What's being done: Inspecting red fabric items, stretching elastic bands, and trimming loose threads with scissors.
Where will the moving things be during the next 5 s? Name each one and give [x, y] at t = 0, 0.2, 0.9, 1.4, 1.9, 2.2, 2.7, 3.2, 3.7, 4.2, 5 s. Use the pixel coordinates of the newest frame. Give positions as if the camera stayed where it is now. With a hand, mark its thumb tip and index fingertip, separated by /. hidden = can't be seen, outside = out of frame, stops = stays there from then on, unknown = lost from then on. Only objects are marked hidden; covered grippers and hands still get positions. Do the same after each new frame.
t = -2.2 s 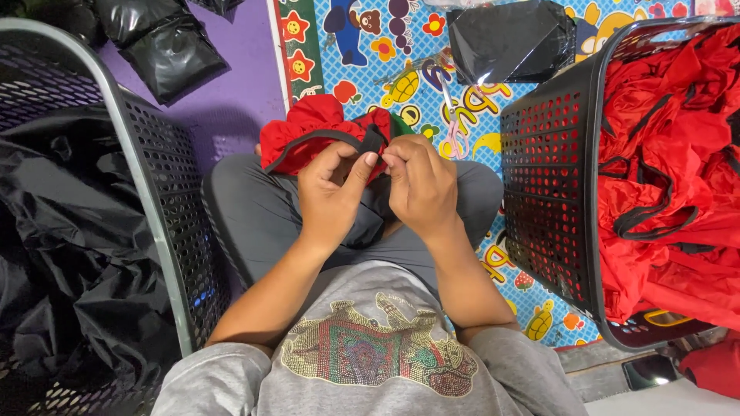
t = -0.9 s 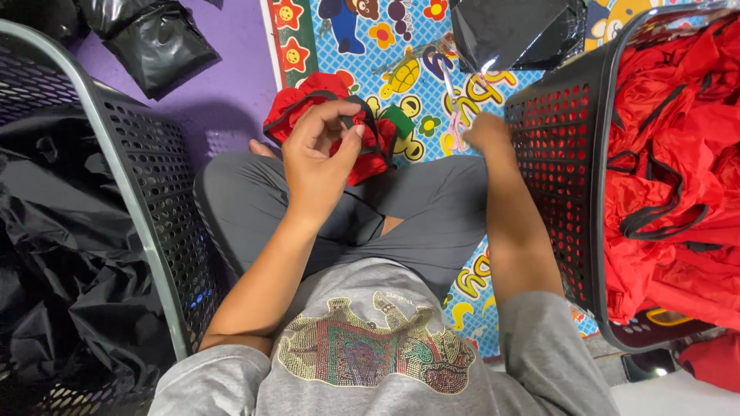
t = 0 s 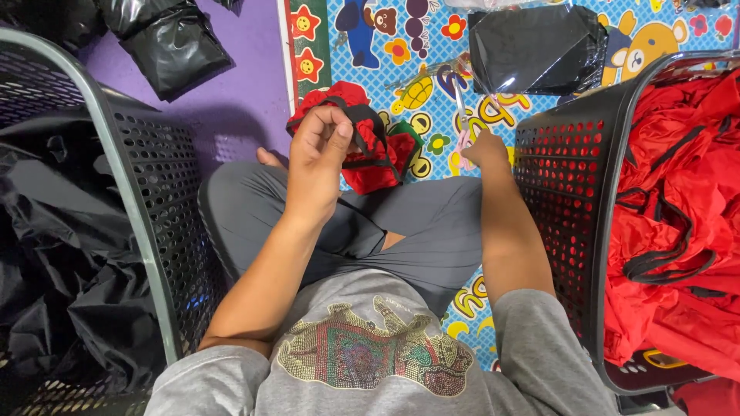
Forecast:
red fabric cover with black elastic trim: [358, 139] [359, 139] [347, 138] [343, 141] [341, 138] [343, 137] [344, 137] [345, 134] [334, 138] [347, 147] [347, 138]
pink-handled scissors: [464, 120] [463, 118] [465, 120] [416, 202] [390, 228] [388, 232] [384, 223] [383, 220] [488, 122] [474, 132] [475, 113]
left hand: [348, 122]/[352, 124] [341, 119]/[347, 119] [326, 119]/[331, 119] [328, 124]/[329, 126] [333, 138]/[334, 137] [334, 140]/[337, 140] [340, 145]/[341, 148] [341, 143]/[344, 146] [324, 121]/[310, 117] [318, 136]/[306, 102] [332, 133]/[326, 109]
right hand: [462, 153]/[483, 140] [457, 150]/[477, 141] [470, 151]/[480, 144] [447, 250]/[419, 219] [439, 262]/[400, 252] [438, 263]/[399, 257] [428, 256]/[400, 253] [417, 258]/[396, 252] [491, 158]/[497, 147] [482, 158]/[485, 151] [473, 128]/[472, 126]

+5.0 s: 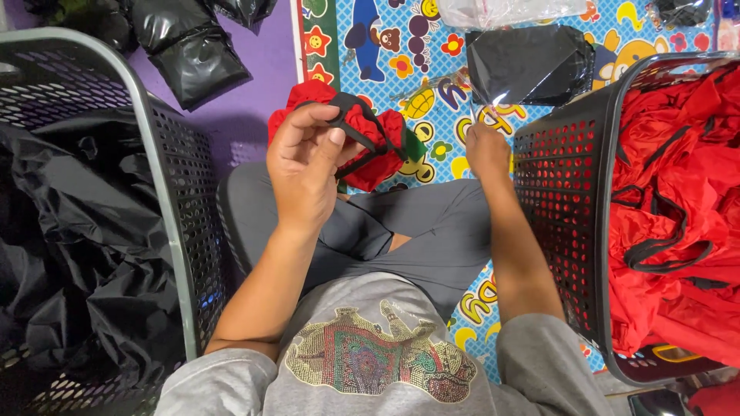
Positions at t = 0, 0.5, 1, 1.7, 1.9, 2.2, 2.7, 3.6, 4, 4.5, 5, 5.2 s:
red fabric cover with black elastic trim: [354, 135] [355, 152] [366, 198] [377, 186] [392, 189] [403, 154] [362, 166] [380, 180] [358, 171] [367, 183] [382, 150] [384, 144]
pink-handled scissors: [475, 120] [488, 140] stops
left hand: [339, 130]/[334, 108] [347, 134]/[355, 125] [346, 141]/[311, 78] [372, 167]/[378, 174] [384, 162]/[394, 160] [371, 145]/[379, 153] [345, 166]/[383, 154] [333, 152]/[333, 131] [310, 108]/[313, 106] [382, 167]/[374, 177] [312, 109]/[290, 145] [307, 99]/[275, 141]
right hand: [474, 134]/[473, 132] [387, 144]/[389, 138] [410, 166]/[406, 158] [426, 156]/[423, 146] [460, 153]/[457, 138] [452, 164]/[446, 144] [393, 170]/[384, 149] [480, 160]/[477, 156] [405, 231]/[405, 220] [375, 164]/[382, 151] [488, 155]/[479, 172] [505, 141]/[504, 169]

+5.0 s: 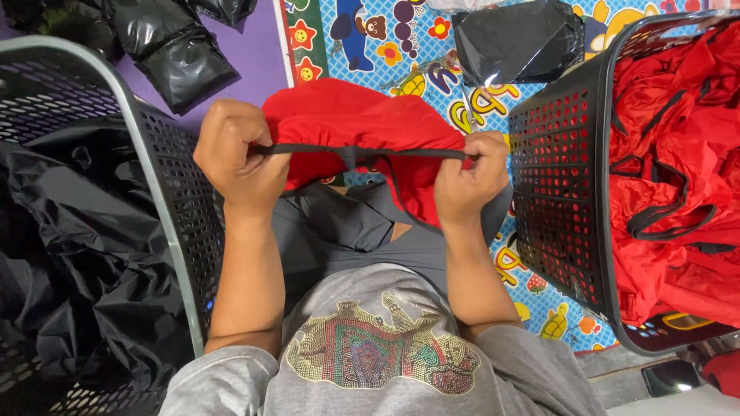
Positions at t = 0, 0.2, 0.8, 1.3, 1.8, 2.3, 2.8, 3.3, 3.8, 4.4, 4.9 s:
red fabric cover with black elastic trim: [364, 139] [366, 133] [386, 127] [385, 134] [373, 138] [399, 154] [392, 147] [411, 185] [404, 180] [403, 181] [386, 171]
left hand: [290, 103]/[271, 141] [285, 93]/[256, 138] [272, 86]/[238, 131] [280, 94]/[262, 120] [338, 121]/[313, 87] [333, 121]/[357, 117] [312, 97]/[303, 107] [314, 130]/[324, 114] [258, 143]/[261, 110] [246, 134]/[240, 107] [409, 155]/[417, 121]
right hand: [473, 136]/[465, 154] [490, 121]/[490, 149] [526, 108]/[558, 132] [524, 127]/[557, 134] [443, 158]/[459, 143] [470, 126]/[467, 126] [460, 152]/[477, 151] [551, 127]/[537, 148] [557, 133]/[541, 152] [560, 135]/[542, 153] [431, 165]/[419, 148]

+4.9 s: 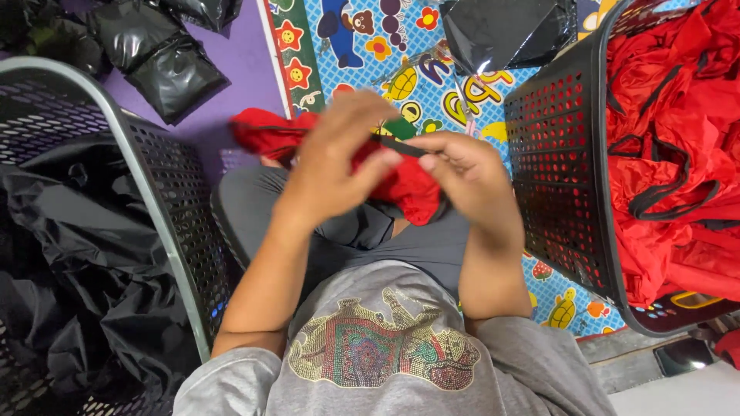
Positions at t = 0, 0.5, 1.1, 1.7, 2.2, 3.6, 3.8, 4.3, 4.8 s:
red fabric cover with black elastic trim: [376, 168] [376, 162] [388, 173] [385, 180] [383, 180] [385, 175] [386, 175] [384, 163] [362, 143]
left hand: [394, 151]/[400, 115] [368, 140]/[371, 152] [363, 166]/[357, 162] [351, 177]/[347, 169] [360, 164]/[344, 166] [369, 157]/[357, 154] [371, 157]/[357, 157] [356, 145]/[344, 159] [332, 142]/[317, 180]
right hand: [421, 159]/[407, 142] [405, 153]/[410, 151] [451, 143]/[446, 146] [460, 142]/[456, 145] [449, 152]/[447, 155] [434, 153]/[434, 155] [434, 152]/[433, 153] [431, 140]/[442, 156] [453, 173]/[453, 202]

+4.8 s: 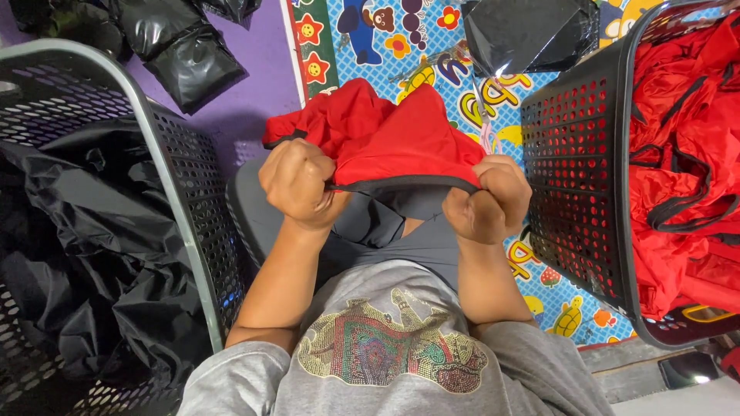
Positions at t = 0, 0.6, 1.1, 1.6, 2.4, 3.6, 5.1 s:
red fabric cover with black elastic trim: [382, 141] [386, 157] [379, 162] [360, 165] [363, 170] [383, 166] [389, 166]
left hand: [352, 139]/[335, 177] [400, 196]/[402, 126] [363, 155]/[368, 169] [313, 148]/[328, 158] [265, 134]/[265, 147] [347, 155]/[339, 154] [387, 145]/[398, 146]
right hand: [472, 175]/[470, 204] [422, 149]/[429, 154] [429, 170]/[427, 163] [399, 165]/[401, 151] [465, 157]/[451, 165] [445, 160]/[451, 154] [409, 142]/[413, 143]

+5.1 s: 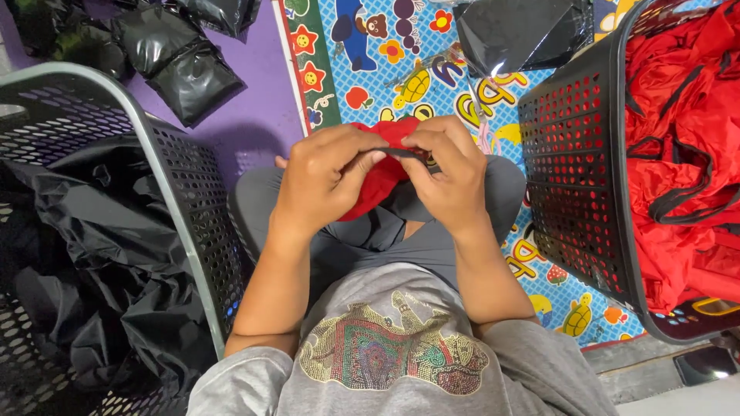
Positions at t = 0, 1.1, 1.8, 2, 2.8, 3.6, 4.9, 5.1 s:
red fabric cover with black elastic trim: [379, 168] [364, 173] [396, 140] [394, 140] [374, 164] [384, 155] [383, 185] [383, 184]
left hand: [376, 147]/[387, 148] [339, 116]/[351, 121] [330, 136]/[320, 157] [311, 142]/[305, 159] [285, 122]/[292, 130] [381, 144]/[390, 148] [305, 122]/[310, 132] [328, 171]/[324, 147]
right hand: [399, 142]/[402, 144] [399, 177]/[403, 153] [492, 144]/[483, 154] [506, 143]/[497, 147] [440, 156]/[440, 150] [402, 165]/[401, 149] [467, 148]/[457, 150] [448, 167]/[444, 159]

